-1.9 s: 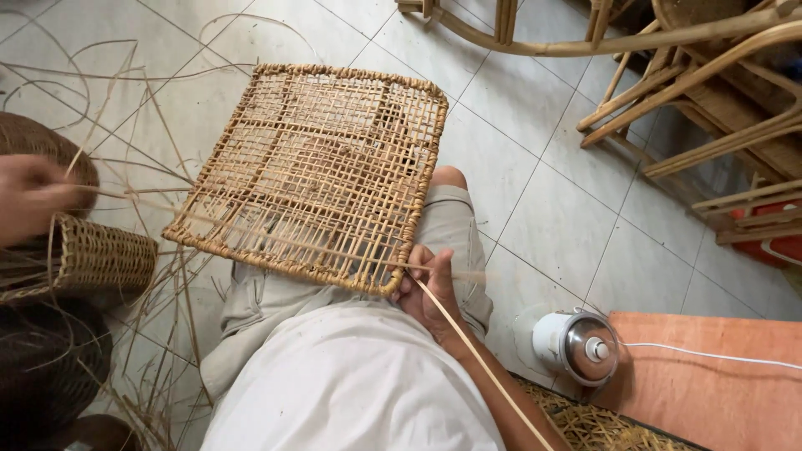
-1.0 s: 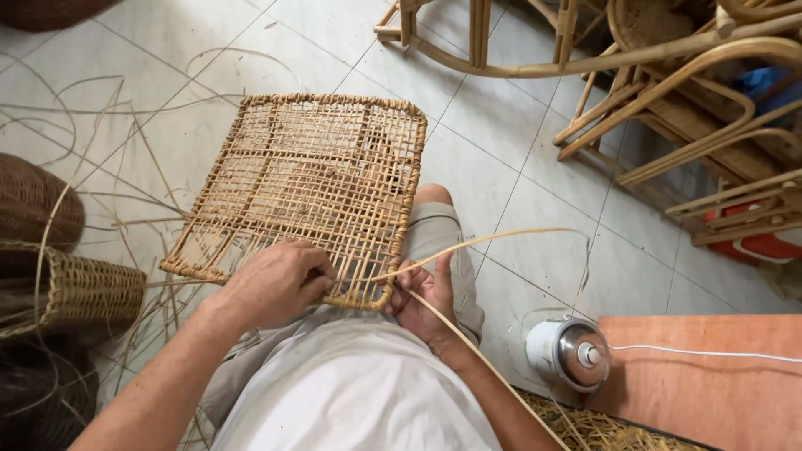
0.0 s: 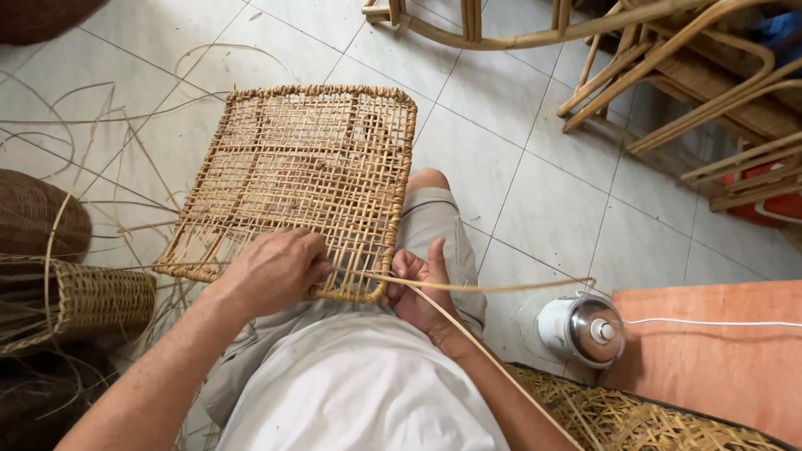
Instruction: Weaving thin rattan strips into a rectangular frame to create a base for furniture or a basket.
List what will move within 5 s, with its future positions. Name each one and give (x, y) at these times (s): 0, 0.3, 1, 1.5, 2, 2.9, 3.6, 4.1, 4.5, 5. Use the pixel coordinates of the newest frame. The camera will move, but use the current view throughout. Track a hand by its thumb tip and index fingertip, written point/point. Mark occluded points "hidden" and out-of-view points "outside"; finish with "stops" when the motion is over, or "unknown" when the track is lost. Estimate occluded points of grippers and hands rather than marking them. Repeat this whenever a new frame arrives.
long thin rattan strip: (388, 279) (379, 280) (382, 290) (375, 289) (372, 293) (367, 300) (375, 294) (388, 317) (398, 336) (388, 319)
left hand: (328, 270)/(315, 268) (275, 241)/(271, 246) (338, 264)/(324, 263) (315, 292)/(307, 290) unknown
right hand: (446, 241)/(401, 276) (443, 240)/(404, 279) (384, 268)/(400, 275) (369, 274)/(395, 278) (372, 270)/(401, 274) (385, 257)/(391, 274) (392, 253)/(397, 276) (400, 247)/(397, 278) stops

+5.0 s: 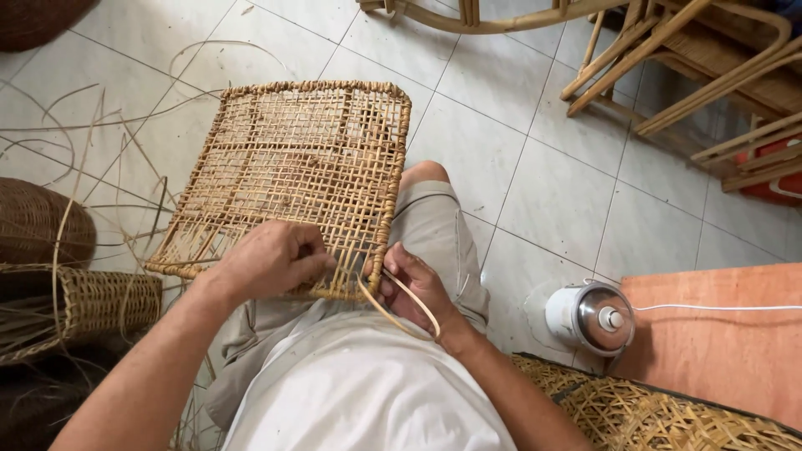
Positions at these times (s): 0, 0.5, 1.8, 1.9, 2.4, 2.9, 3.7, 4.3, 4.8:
long thin rattan strip: (388, 314) (380, 296) (349, 267) (344, 269) (321, 262) (263, 253) (260, 258) (249, 278) (257, 278)
left hand: (328, 271)/(314, 270) (290, 265)/(281, 272) (324, 271)/(323, 261) (321, 274)/(318, 268) (295, 266)/(294, 270) (152, 228)/(151, 236) (373, 286)/(356, 283) (364, 279)/(351, 278) (372, 270)/(361, 269)
right hand: (400, 240)/(395, 271) (396, 243)/(394, 272) (385, 256)/(392, 273) (381, 258)/(391, 276) (389, 255)/(393, 273) (386, 261)/(395, 273) (406, 242)/(383, 274) (373, 274)/(365, 272) (375, 276)/(365, 265)

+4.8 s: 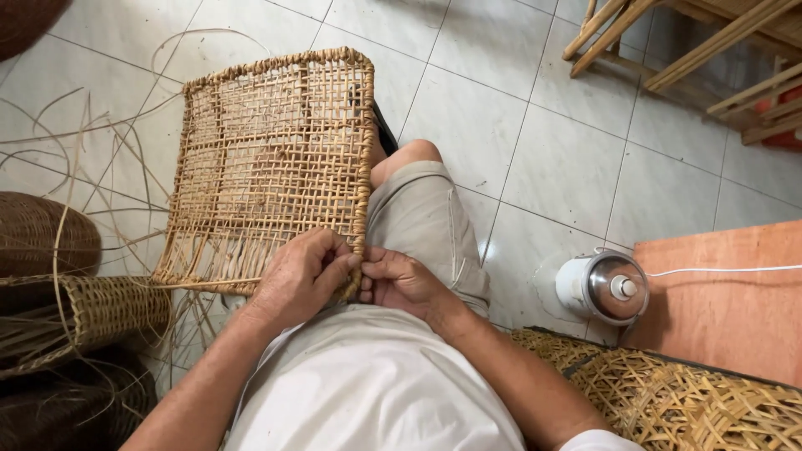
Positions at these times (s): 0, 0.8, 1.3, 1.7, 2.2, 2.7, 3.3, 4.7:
rectangular woven rattan frame: (271, 175) (274, 174) (266, 180) (265, 182) (257, 180) (256, 175) (252, 183) (261, 184)
long thin rattan strip: (232, 282) (227, 284) (311, 268) (302, 272) (300, 252) (308, 251) (291, 257) (200, 213)
left hand: (354, 262)/(343, 262) (349, 261)/(338, 263) (296, 270)/(295, 248) (285, 288)/(281, 284) (282, 257)/(267, 257) (292, 255)/(270, 265) (284, 264)/(263, 272) (191, 263)/(173, 233)
right hand: (361, 267)/(349, 257) (361, 258)/(353, 259) (364, 252)/(356, 254) (368, 253)/(359, 255) (352, 261)/(357, 256) (351, 240)/(359, 254) (337, 135)/(339, 139) (394, 131)/(384, 123)

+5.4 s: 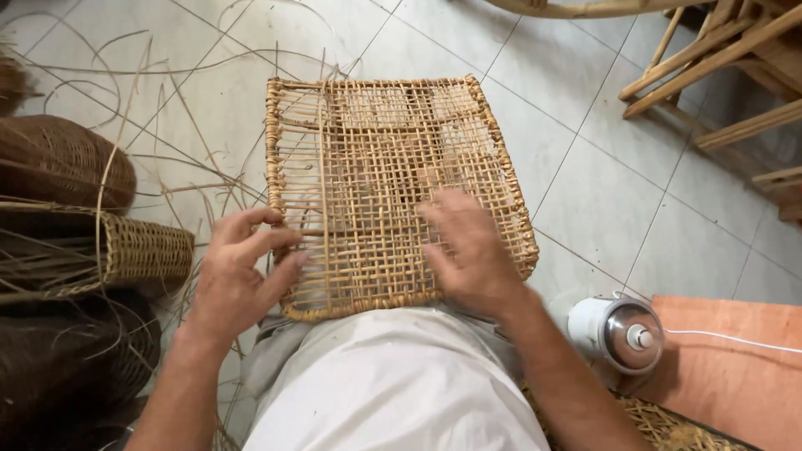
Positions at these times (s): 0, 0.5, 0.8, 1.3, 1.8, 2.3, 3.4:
left hand: (306, 255)/(297, 232) (309, 285)/(311, 265) (319, 300)/(315, 272) (329, 304)/(322, 277) (331, 306)/(324, 280) (326, 298)/(322, 280) (326, 270)/(321, 264)
right hand: (427, 250)/(423, 206) (358, 280)/(346, 260) (358, 279)/(345, 257) (358, 282)/(345, 269) (357, 286)/(346, 273) (358, 284)/(348, 275) (357, 279)/(346, 267)

